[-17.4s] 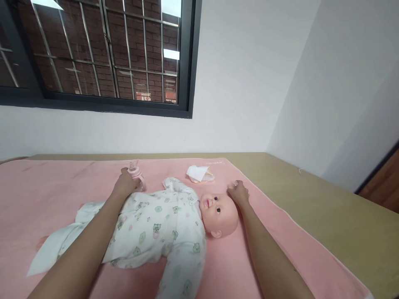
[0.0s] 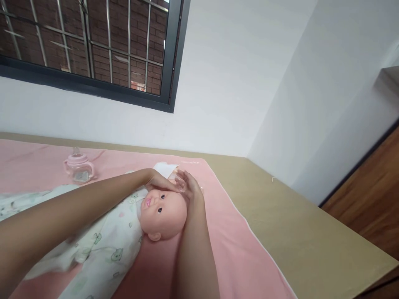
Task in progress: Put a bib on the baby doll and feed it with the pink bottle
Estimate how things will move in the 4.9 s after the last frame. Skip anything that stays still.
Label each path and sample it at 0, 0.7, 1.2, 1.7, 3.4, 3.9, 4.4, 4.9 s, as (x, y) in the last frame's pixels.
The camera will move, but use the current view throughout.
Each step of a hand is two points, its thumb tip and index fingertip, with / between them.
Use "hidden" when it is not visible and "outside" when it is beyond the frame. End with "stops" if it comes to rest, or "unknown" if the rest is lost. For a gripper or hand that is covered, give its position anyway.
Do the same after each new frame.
white tissue: (165, 169) (164, 169) (172, 170) (123, 199) (141, 195) (138, 196) (139, 200) (140, 202)
left hand: (186, 195)/(182, 205) (152, 163)/(155, 162) (141, 155)/(143, 157) (116, 194)/(120, 188) (132, 187)/(145, 198) (127, 189)/(142, 203) (132, 195)/(136, 207) (131, 195)/(126, 203)
right hand: (184, 171)/(180, 171) (174, 171)/(172, 170) (176, 159)/(177, 160) (124, 183)/(131, 173) unknown

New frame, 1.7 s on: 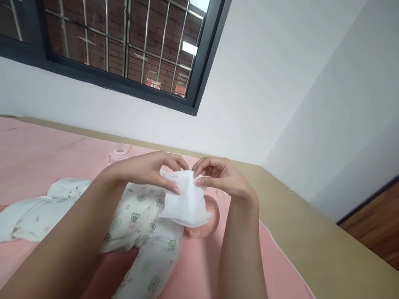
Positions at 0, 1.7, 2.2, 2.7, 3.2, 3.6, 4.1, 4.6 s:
left hand: (180, 193)/(178, 187) (176, 186)/(187, 197) (173, 188)/(186, 202) (178, 193)/(183, 205) (177, 194)/(175, 200) (179, 192)/(179, 201) (181, 188)/(189, 197) (177, 190)/(186, 201)

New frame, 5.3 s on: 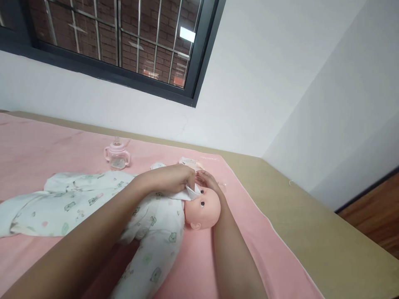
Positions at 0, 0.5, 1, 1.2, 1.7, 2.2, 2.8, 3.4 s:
white tissue: (188, 193) (190, 188) (193, 178) (189, 167) (178, 168) (173, 165) (193, 164) (199, 159)
left hand: (183, 189)/(188, 200) (184, 184)/(195, 195) (179, 176)/(193, 186) (179, 169)/(191, 178) (171, 155)/(181, 160) (166, 154)/(174, 157) (160, 146)/(164, 146) (124, 127)/(127, 130)

